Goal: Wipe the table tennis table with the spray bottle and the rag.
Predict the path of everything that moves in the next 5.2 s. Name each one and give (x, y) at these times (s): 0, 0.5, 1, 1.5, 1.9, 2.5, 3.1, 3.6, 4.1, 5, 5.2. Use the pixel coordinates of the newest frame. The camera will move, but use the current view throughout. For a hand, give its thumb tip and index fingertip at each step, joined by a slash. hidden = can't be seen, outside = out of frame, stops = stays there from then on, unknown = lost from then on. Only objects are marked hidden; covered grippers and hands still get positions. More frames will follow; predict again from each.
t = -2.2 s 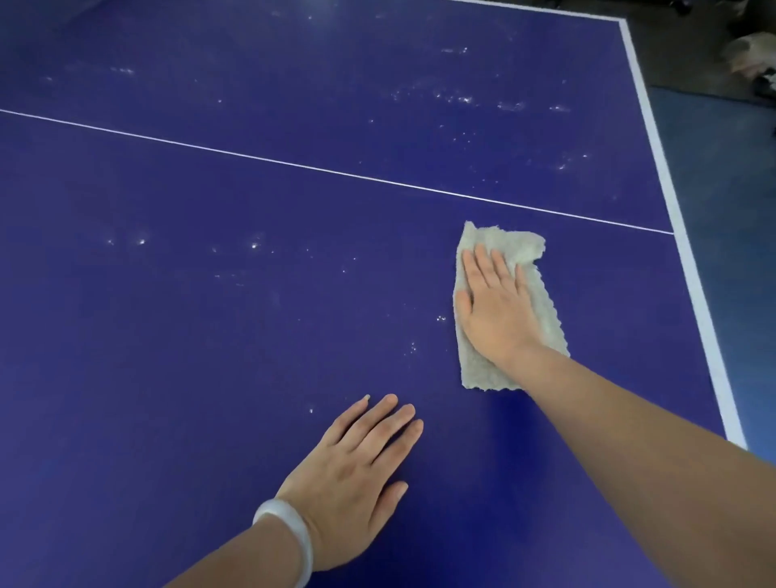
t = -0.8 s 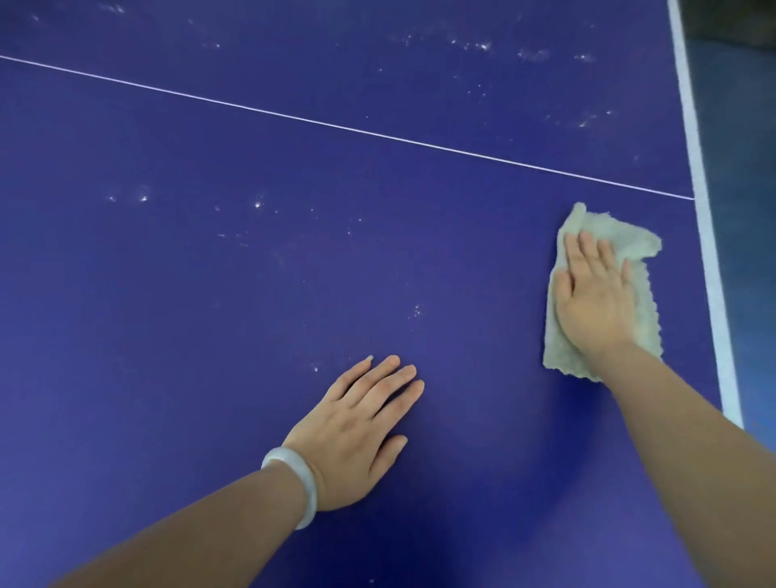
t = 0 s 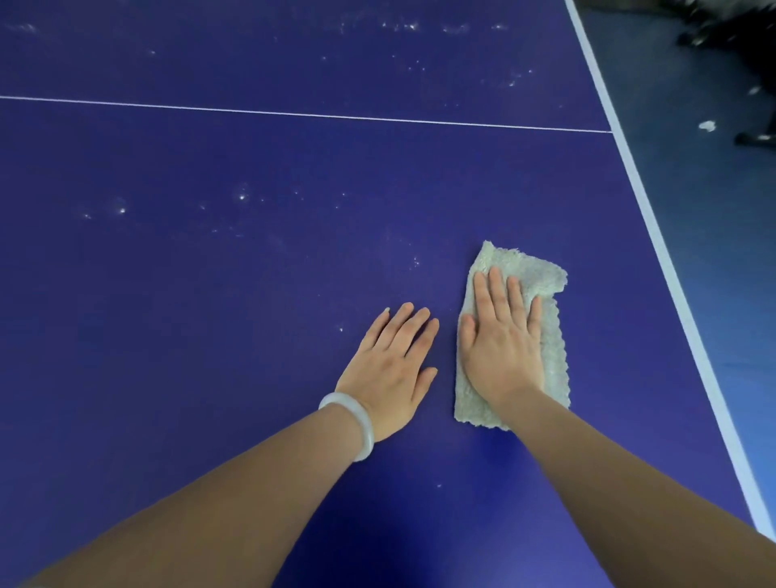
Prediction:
pale gray-green rag: (513, 337) (514, 335) (471, 410) (466, 418) (408, 305) (382, 294) (374, 333) (392, 248) (386, 186) (276, 194) (377, 192)
left hand: (429, 366)/(426, 327) (306, 372)/(290, 329) (305, 372)/(291, 328) (303, 371)/(290, 328) (305, 372)/(291, 327) (305, 373)/(294, 329) (227, 336)/(218, 302) (152, 302)/(129, 279) stops
right hand: (475, 314)/(486, 275) (473, 310)/(484, 272) (440, 374)/(469, 337) (441, 383)/(474, 347) (370, 284)/(370, 246) (340, 277)/(348, 239) (338, 307)/(361, 267) (362, 219)/(386, 190) (352, 165)/(362, 138) (243, 207)/(207, 192) (347, 198)/(324, 175)

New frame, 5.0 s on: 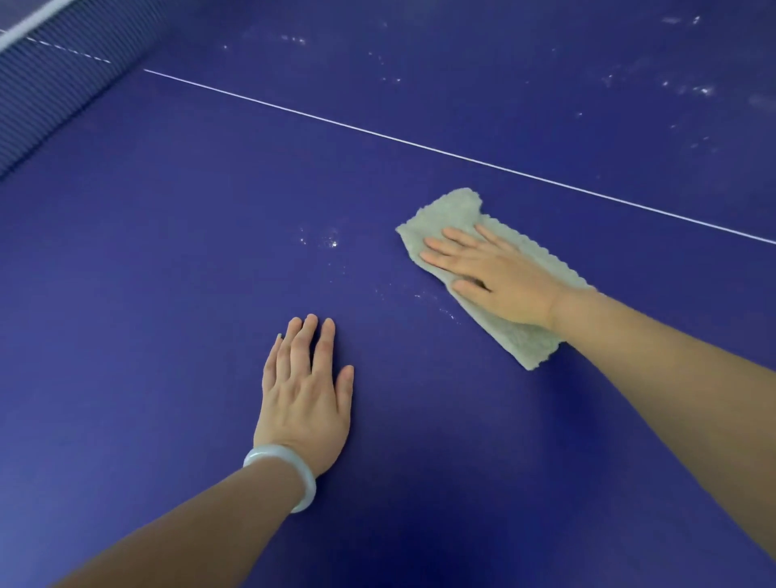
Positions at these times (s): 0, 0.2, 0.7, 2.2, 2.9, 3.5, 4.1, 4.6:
pale gray-green rag: (497, 275) (634, 315) (499, 365) (466, 383) (419, 265) (375, 183) (336, 276) (334, 285)
left hand: (343, 363)/(323, 322) (344, 365)/(323, 324) (344, 365)/(322, 326) (214, 307)/(204, 270) (208, 305)/(208, 274) stops
right hand: (454, 277)/(422, 251) (583, 305)/(560, 267) (452, 340)/(452, 294) (441, 334)/(481, 303) (390, 233)/(419, 206) (339, 166)/(341, 139) (299, 271)/(284, 240) (292, 272)/(285, 238)

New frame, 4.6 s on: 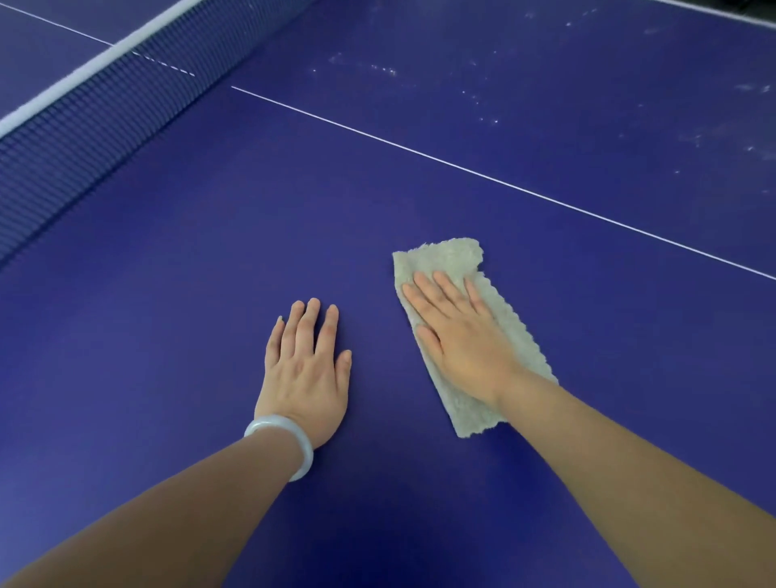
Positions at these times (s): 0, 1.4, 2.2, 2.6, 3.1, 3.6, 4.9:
pale gray-green rag: (469, 335) (600, 306) (636, 474) outside (681, 520) (489, 417) (362, 448)
left hand: (342, 348)/(326, 310) (342, 351)/(326, 310) (341, 352)/(324, 311) (342, 352)/(324, 312) (341, 353)/(323, 312) (315, 381)/(311, 336) (143, 467)/(158, 411)
right hand: (425, 319)/(413, 282) (558, 288)/(555, 254) (595, 428)/(617, 382) (745, 479)/outside (655, 462)/(689, 427) (450, 380)/(479, 338) (318, 420)/(331, 367)

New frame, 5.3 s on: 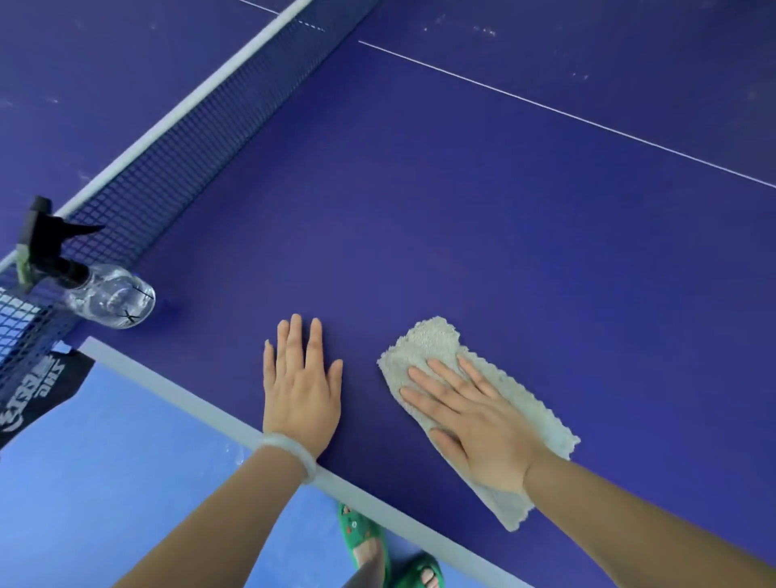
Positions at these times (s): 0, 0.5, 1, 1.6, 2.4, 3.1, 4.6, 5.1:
pale gray-green rag: (477, 418) (493, 529) (416, 476) (493, 517) outside outside outside outside
left hand: (332, 357)/(309, 325) (317, 376)/(305, 340) (319, 379)/(303, 340) (325, 373)/(309, 338) (561, 537)/(503, 422) outside/(775, 562) outside outside
right hand: (435, 424)/(410, 384) (449, 546)/(412, 513) (366, 458)/(382, 407) (452, 491)/(483, 450) outside/(652, 543) outside outside outside

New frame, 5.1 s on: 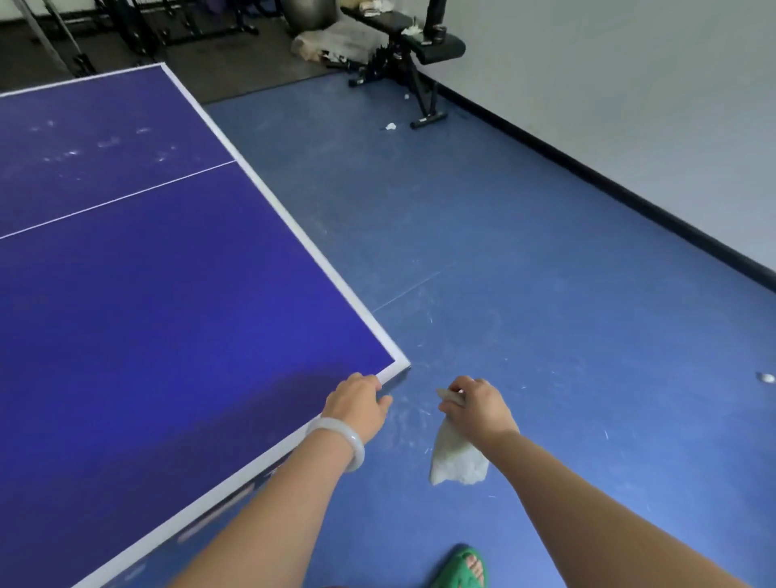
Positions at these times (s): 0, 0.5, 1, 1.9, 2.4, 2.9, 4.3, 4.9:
pale gray-green rag: (458, 443) (533, 346) (490, 233) (373, 140) (295, 125) (231, 123) (182, 157) (160, 143)
left hand: (385, 394)/(376, 388) (456, 313)/(442, 309) (413, 225)/(401, 230) (324, 168)/(309, 174) (242, 163)/(218, 171) (207, 172)/(192, 194) (198, 182)/(184, 201) (199, 184)/(184, 201)
right hand: (444, 401)/(450, 394) (515, 312)/(513, 305) (468, 209)/(466, 208) (353, 131)/(350, 135) (279, 122)/(277, 124) (219, 124)/(214, 127) (191, 162)/(170, 170) (166, 148)/(144, 154)

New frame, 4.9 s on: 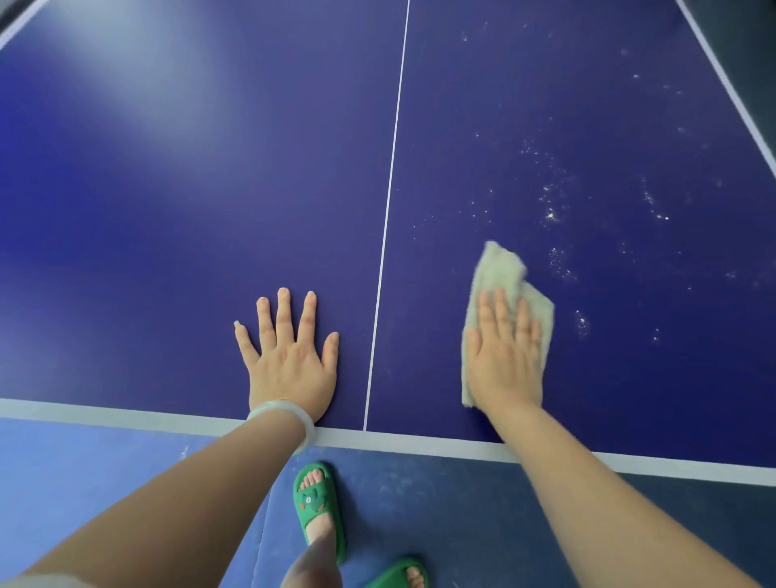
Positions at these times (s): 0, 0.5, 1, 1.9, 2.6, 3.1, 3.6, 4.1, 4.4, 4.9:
pale gray-green rag: (506, 327) (461, 341) (459, 339) (444, 364) (454, 317) (426, 311) (456, 337) (456, 320) (431, 249) (428, 233)
left hand: (330, 331)/(305, 293) (330, 331)/(305, 293) (330, 332)/(305, 295) (329, 330)/(305, 293) (324, 330)/(305, 293) (320, 331)/(305, 295) (322, 341)/(307, 308) (369, 267)/(342, 244) stops
right hand: (479, 329)/(489, 294) (465, 301)/(472, 272) (450, 296)/(468, 285) (421, 329)/(426, 287) (437, 282)/(448, 252) (400, 278)/(419, 246) (439, 298)/(462, 269) (424, 295)/(429, 258) (406, 229)/(400, 201) (397, 212)/(399, 182)

